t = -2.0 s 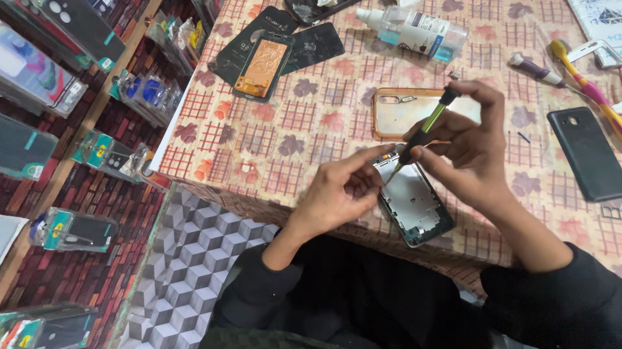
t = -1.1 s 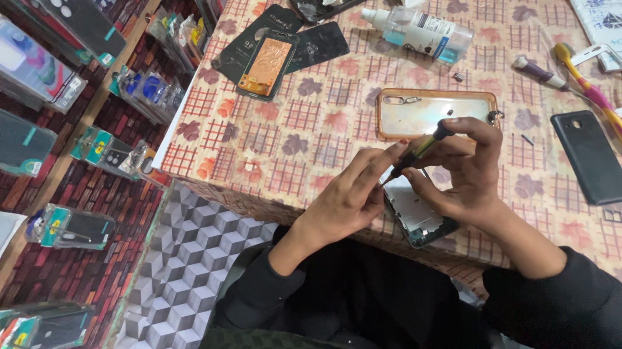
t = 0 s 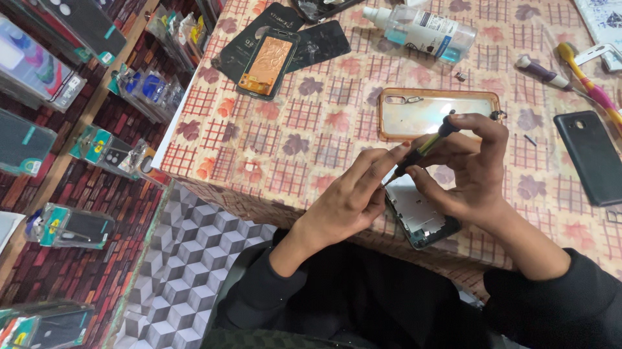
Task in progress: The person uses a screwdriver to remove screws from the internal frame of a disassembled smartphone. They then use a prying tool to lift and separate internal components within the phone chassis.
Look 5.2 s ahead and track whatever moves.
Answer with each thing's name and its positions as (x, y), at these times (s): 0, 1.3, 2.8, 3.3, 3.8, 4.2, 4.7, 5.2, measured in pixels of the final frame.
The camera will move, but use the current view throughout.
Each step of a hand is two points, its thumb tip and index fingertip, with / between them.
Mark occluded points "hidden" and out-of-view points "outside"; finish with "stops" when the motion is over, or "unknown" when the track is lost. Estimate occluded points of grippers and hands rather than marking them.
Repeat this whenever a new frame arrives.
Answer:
green and black screwdriver: (419, 151) (416, 173) (406, 184) (408, 190) (418, 175) (418, 186) (414, 171) (421, 168)
left hand: (379, 195)/(404, 149) (370, 200)/(402, 155) (379, 186)/(387, 151) (382, 184)/(387, 156) (371, 180)/(390, 156) (370, 180)/(388, 156) (379, 197)/(393, 180) (378, 199)/(395, 178)
right hand: (412, 172)/(455, 121) (415, 191)/(440, 147) (414, 205)/(423, 175) (415, 214)/(425, 185) (406, 194)/(443, 140) (399, 206)/(438, 167) (416, 191)/(440, 140) (415, 193)/(445, 141)

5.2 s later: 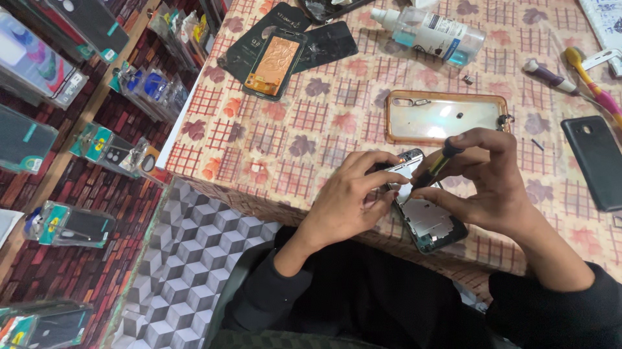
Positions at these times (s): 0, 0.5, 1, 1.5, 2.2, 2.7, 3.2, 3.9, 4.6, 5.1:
green and black screwdriver: (431, 172) (428, 172) (428, 173) (428, 184) (429, 186) (457, 159) (449, 211) (435, 229) (445, 219) (463, 216)
left hand: (385, 202)/(403, 181) (386, 200)/(400, 179) (386, 200)/(402, 179) (393, 194)/(402, 179) (393, 194)/(402, 179) (392, 194)/(403, 182) (399, 209)/(399, 191) (396, 198)/(396, 185) (390, 181)/(390, 171) (391, 181)/(389, 173)
right hand: (423, 197)/(456, 144) (423, 194)/(455, 146) (422, 195)/(455, 146) (420, 209)/(451, 169) (424, 211)/(452, 174) (450, 181)/(491, 116) (429, 228)/(440, 199) (429, 248)/(427, 213) (442, 240)/(438, 199) (461, 233)/(438, 196)

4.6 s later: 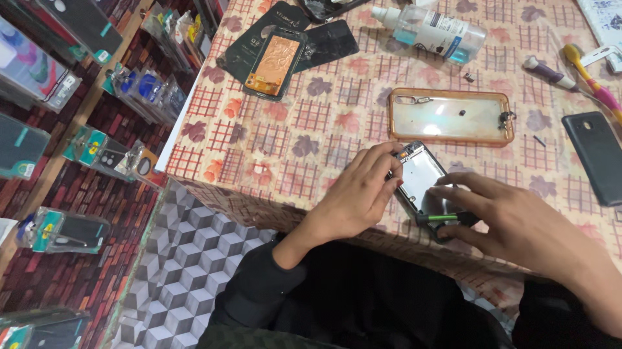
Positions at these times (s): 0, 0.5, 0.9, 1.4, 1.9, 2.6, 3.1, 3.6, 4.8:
green and black screwdriver: (450, 218) (468, 214) (477, 240) (490, 232) (488, 237) (472, 238) (469, 237) (468, 237) (473, 232)
left hand: (396, 181)/(395, 171) (397, 181)/(395, 174) (396, 183)/(395, 173) (393, 182)/(397, 163) (397, 183)/(395, 173) (400, 186)/(399, 174) (409, 192)/(406, 181) (406, 193)/(411, 182) (384, 204)/(405, 189)
right hand: (448, 240)/(443, 198) (467, 232)/(443, 195) (470, 244)/(448, 219) (472, 215)/(448, 199) (488, 218)/(446, 205) (471, 232)/(434, 208) (475, 241)/(440, 213) (469, 242)/(438, 214) (471, 234)/(437, 214)

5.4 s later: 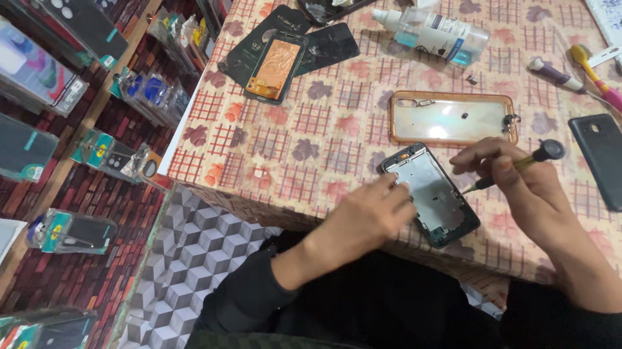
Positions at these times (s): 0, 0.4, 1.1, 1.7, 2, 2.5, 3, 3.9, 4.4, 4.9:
green and black screwdriver: (507, 171) (464, 171) (456, 170) (458, 172) (456, 175) (448, 185) (450, 187) (444, 189) (459, 167) (455, 178)
left hand: (394, 209)/(400, 203) (382, 202)/(396, 183) (383, 198)/(396, 184) (382, 197)/(396, 185) (383, 196)/(395, 185) (384, 198)/(397, 185) (386, 199)/(402, 186) (391, 205)/(404, 188) (392, 203)/(412, 183) (393, 207)/(413, 183)
right hand: (500, 166)/(465, 167) (447, 180)/(460, 132) (444, 185)/(454, 136) (443, 186)/(455, 137) (438, 188)/(475, 130) (427, 196)/(466, 175) (430, 197)/(471, 174) (441, 200)/(464, 174) (449, 175)/(500, 140) (448, 187)/(495, 165)

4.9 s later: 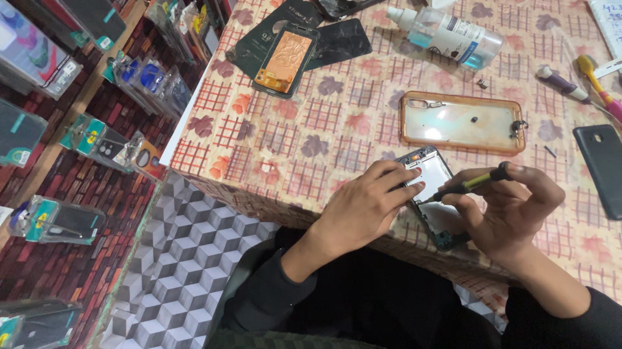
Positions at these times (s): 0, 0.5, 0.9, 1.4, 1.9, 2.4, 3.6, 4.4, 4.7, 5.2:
green and black screwdriver: (466, 184) (469, 184) (468, 185) (469, 185) (453, 188) (451, 184) (448, 172) (487, 129) (489, 126) (488, 121)
opened smartphone chassis with silver plate: (437, 198) (438, 198) (438, 197) (438, 197) (439, 197) (439, 197) (441, 196) (436, 196) (412, 181) (372, 170)
left hand: (400, 210)/(421, 187) (400, 209)/(420, 185) (399, 210)/(421, 185) (400, 211)/(421, 185) (391, 207)/(419, 184) (394, 201)/(421, 185) (399, 203)/(408, 193) (435, 282)/(457, 251) (416, 250)/(393, 231) (359, 190)/(341, 149)
right hand: (457, 193)/(509, 173) (457, 192)/(511, 170) (455, 193)/(510, 172) (453, 194)/(511, 171) (442, 209)/(485, 178) (431, 203)/(482, 163) (439, 195)/(479, 150) (479, 131)/(533, 98) (485, 127)/(531, 95) (478, 124)/(532, 97)

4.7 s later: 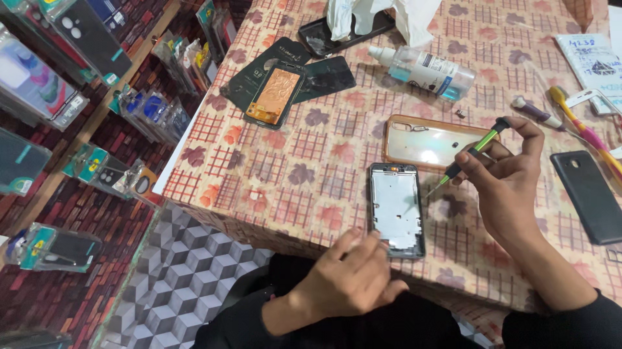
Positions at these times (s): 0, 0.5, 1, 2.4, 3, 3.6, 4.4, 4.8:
green and black screwdriver: (467, 157) (466, 152) (452, 107) (474, 122) (474, 123) (434, 162) (408, 179) (408, 179)
opened smartphone chassis with silver plate: (396, 210) (355, 200) (354, 197) (368, 212) (370, 212) (386, 217) stops
left hand: (401, 282)/(378, 262) (343, 220)/(325, 180) (338, 216)/(339, 195) (327, 230)/(344, 221) (337, 234)/(340, 221) (345, 235)/(357, 225) stops
right hand: (464, 158)/(505, 128) (458, 155)/(505, 130) (450, 115)/(482, 75) (460, 142)/(519, 92) (463, 140)/(519, 94) (423, 183)/(471, 127) (402, 201)/(434, 144) (402, 200)/(433, 146)

